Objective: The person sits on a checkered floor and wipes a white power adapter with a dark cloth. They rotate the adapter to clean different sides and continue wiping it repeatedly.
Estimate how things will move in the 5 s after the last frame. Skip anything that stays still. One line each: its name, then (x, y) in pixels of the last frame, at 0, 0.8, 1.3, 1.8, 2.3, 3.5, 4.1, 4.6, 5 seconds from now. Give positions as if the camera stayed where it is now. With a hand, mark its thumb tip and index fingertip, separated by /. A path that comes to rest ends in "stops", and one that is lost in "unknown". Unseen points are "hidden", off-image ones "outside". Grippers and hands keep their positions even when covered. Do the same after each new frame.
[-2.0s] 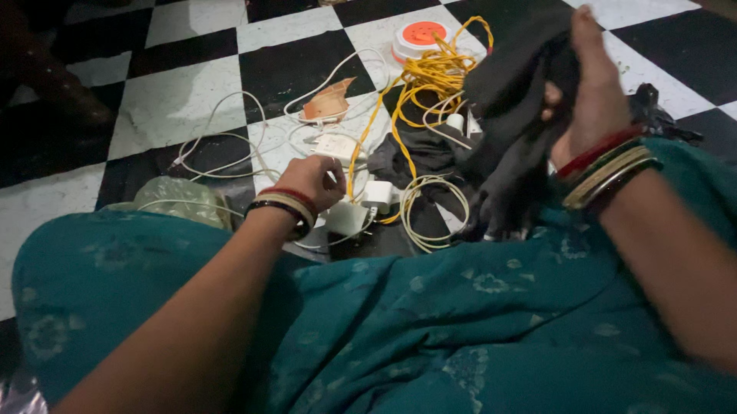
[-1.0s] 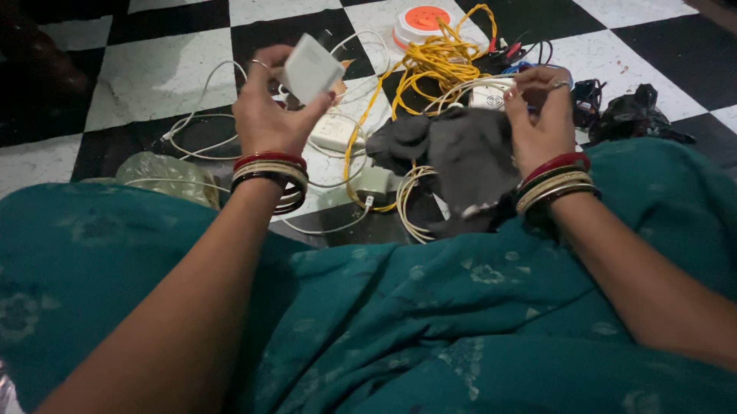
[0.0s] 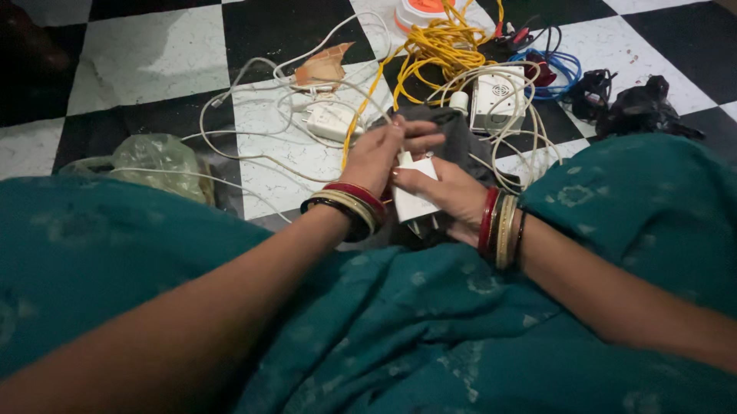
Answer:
square white power adapter: (415, 190) (393, 215) (459, 168) (381, 220) (370, 224) stops
small white charger: (373, 175) (373, 175) (373, 175) (373, 175) (368, 170) (409, 196) (407, 168) (399, 182) (389, 160)
white charging cable: (259, 98) (219, 69) (193, 56) stops
white charging cable: (236, 186) (236, 186) (236, 186) (236, 186) (236, 186) (226, 150) (241, 148) (241, 149) (234, 144)
left hand: (390, 119)/(420, 128) (164, 28)/(194, 28) (319, 156)/(308, 163) (384, 182)/(340, 178) (376, 175)/(344, 174) (391, 123)/(388, 148) (340, 112)/(365, 125) (374, 125)/(401, 135) (345, 118)/(365, 127)
right hand: (399, 172)/(387, 172) (377, 190)/(369, 203) (447, 163)/(444, 155) (381, 239)/(379, 209) (383, 224)/(378, 195) (406, 172)/(384, 187) (415, 142)/(395, 148) (396, 156)/(379, 158) (370, 144)/(355, 159)

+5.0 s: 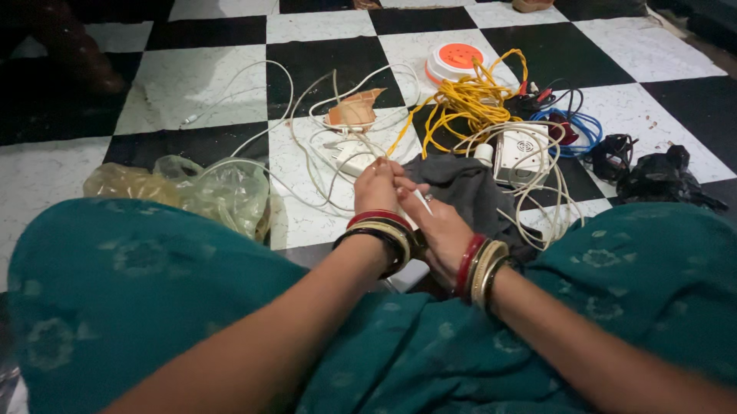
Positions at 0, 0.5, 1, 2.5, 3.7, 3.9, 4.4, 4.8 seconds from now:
small white charger: (420, 204) (406, 184) (388, 188) (396, 222) stops
long white power adapter: (355, 159) (355, 159) (355, 159) (355, 159) (355, 98) (392, 35) (458, 177) (441, 170)
white charging cable: (282, 184) (259, 152) (242, 122) (221, 151) (193, 162) (203, 149) stops
white multi-tip charging cable: (351, 97) (351, 97) (351, 97) (351, 97) (322, 129) (349, 105) (350, 135) (348, 136)
left hand: (382, 161)/(400, 170) (363, 148)/(381, 155) (329, 158)/(348, 163) (315, 158)/(308, 163) (297, 173)/(302, 191) (285, 179)/(276, 215) (401, 161)/(413, 180) (409, 160)/(406, 175)
right hand: (407, 192)/(390, 202) (395, 179)/(378, 178) (370, 188)/(375, 193) (410, 204)/(408, 180) (352, 116)/(377, 78) (388, 21)/(424, 4) (479, 168)/(457, 172) (443, 179)/(462, 161)

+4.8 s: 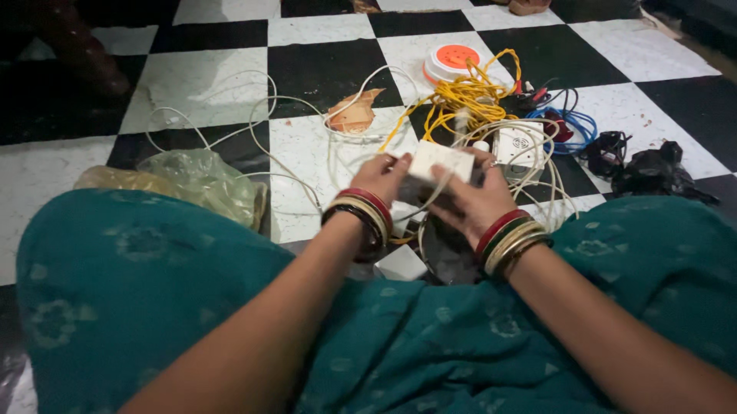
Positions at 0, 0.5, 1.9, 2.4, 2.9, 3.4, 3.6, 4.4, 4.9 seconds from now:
dark cloth: (447, 244) (447, 244) (447, 244) (447, 244) (447, 244) (447, 244) (470, 202) (500, 183) (466, 206)
long white power adapter: (441, 164) (418, 209) (445, 223) (415, 149) (521, 193) (484, 212) (504, 191) (422, 205) (403, 176)
white multi-tip charging cable: (351, 132) (347, 135) (340, 150) (332, 136) (342, 143) (342, 140) (331, 141) (323, 142) (323, 142)
left hand: (410, 156)/(407, 172) (408, 168)/(417, 176) (326, 129)/(307, 146) (294, 110)/(309, 116) (403, 233)/(392, 212) (371, 184)/(362, 178) (362, 190)/(342, 178) (399, 151)/(425, 167) (367, 148)/(396, 153)
right hand: (443, 174)/(462, 157) (409, 204)/(400, 209) (425, 213)/(423, 211) (408, 155)/(407, 146) (502, 196)/(501, 184) (473, 230)/(482, 217) (489, 200)/(489, 197) (440, 218)/(442, 170) (487, 182)/(524, 170)

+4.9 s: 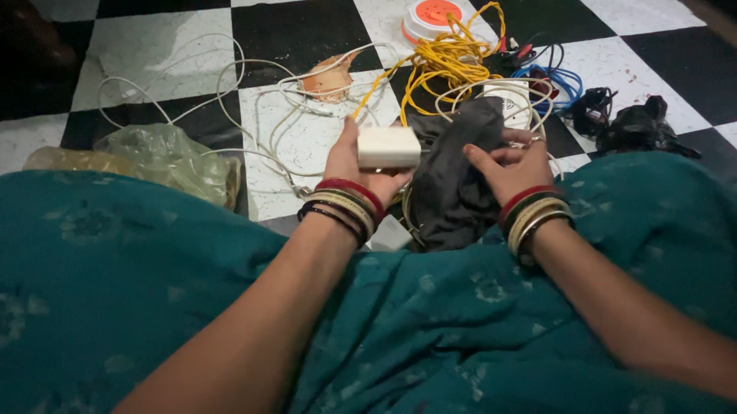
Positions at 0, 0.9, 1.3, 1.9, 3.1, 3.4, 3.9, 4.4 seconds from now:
dark cloth: (455, 173) (425, 134) (422, 182) (400, 173) (425, 182) (405, 184) (408, 191) (398, 197)
long white power adapter: (388, 147) (374, 163) (374, 170) hidden (380, 175) (384, 148) (373, 158) (399, 161)
left hand: (348, 118)/(380, 123) (354, 116)/(387, 127) (358, 140)/(384, 128) (346, 127)/(384, 126) (347, 144)/(385, 134) (346, 132)/(401, 127) (339, 133)/(390, 115) (370, 114)/(420, 119)
right hand: (474, 151)/(512, 138) (407, 171)/(398, 144) (368, 146)/(352, 128) (380, 168)/(358, 148) (400, 179)/(386, 154) (399, 190)/(380, 163) (404, 174)/(395, 147) (415, 161)/(418, 144)

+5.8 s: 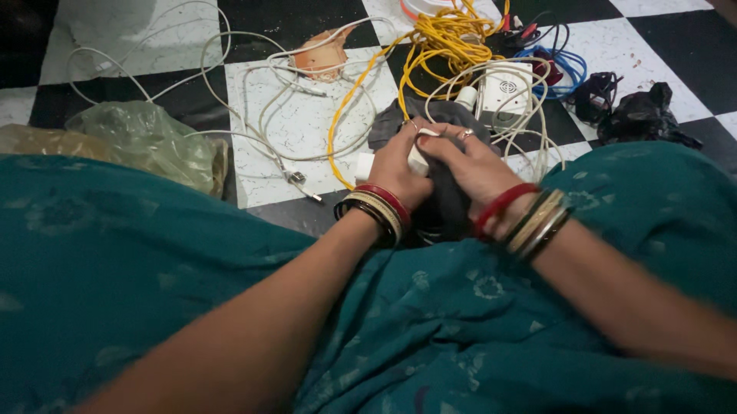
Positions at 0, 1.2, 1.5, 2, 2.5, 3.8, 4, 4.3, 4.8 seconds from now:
dark cloth: (443, 178) (435, 164) (440, 162) (451, 177) (454, 171) (445, 182) stops
left hand: (426, 171)/(435, 128) (425, 157)/(417, 131) (433, 160)/(419, 119) (443, 167)/(441, 115) (442, 162)/(441, 122) (433, 167)/(438, 130) (431, 167)/(437, 122) (433, 171)/(436, 122) (444, 155)/(441, 131)
right hand: (430, 141)/(425, 133) (404, 141)/(415, 126) (422, 121)/(428, 122) (436, 119)/(430, 120) (436, 127)/(424, 122) (425, 151)/(429, 144) (430, 137)/(430, 142) (432, 128)/(424, 136) (438, 158)/(426, 132)

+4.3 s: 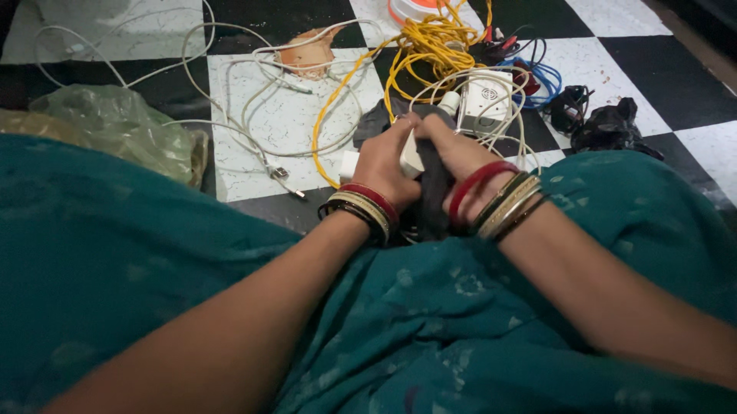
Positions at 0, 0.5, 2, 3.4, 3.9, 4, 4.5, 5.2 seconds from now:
dark cloth: (431, 178) (431, 177) (429, 183) (438, 148) (441, 136) (440, 147) (445, 147) (422, 134)
long white power adapter: (411, 155) (406, 135) (417, 151) hidden (379, 161) (382, 158) (368, 140) (366, 167)
left hand: (415, 169)/(420, 120) (426, 154)/(424, 129) (424, 167)/(427, 118) (362, 132)/(398, 133) (358, 141)/(389, 150) (352, 132)/(389, 141) (337, 124)/(367, 132) (345, 124)/(399, 131)
right hand: (415, 126)/(407, 134) (421, 155)/(409, 130) (440, 116)/(425, 117) (354, 143)/(343, 127) (378, 116)/(355, 132) (400, 120)/(374, 137) (442, 98)/(437, 65) (341, 92)/(320, 111)

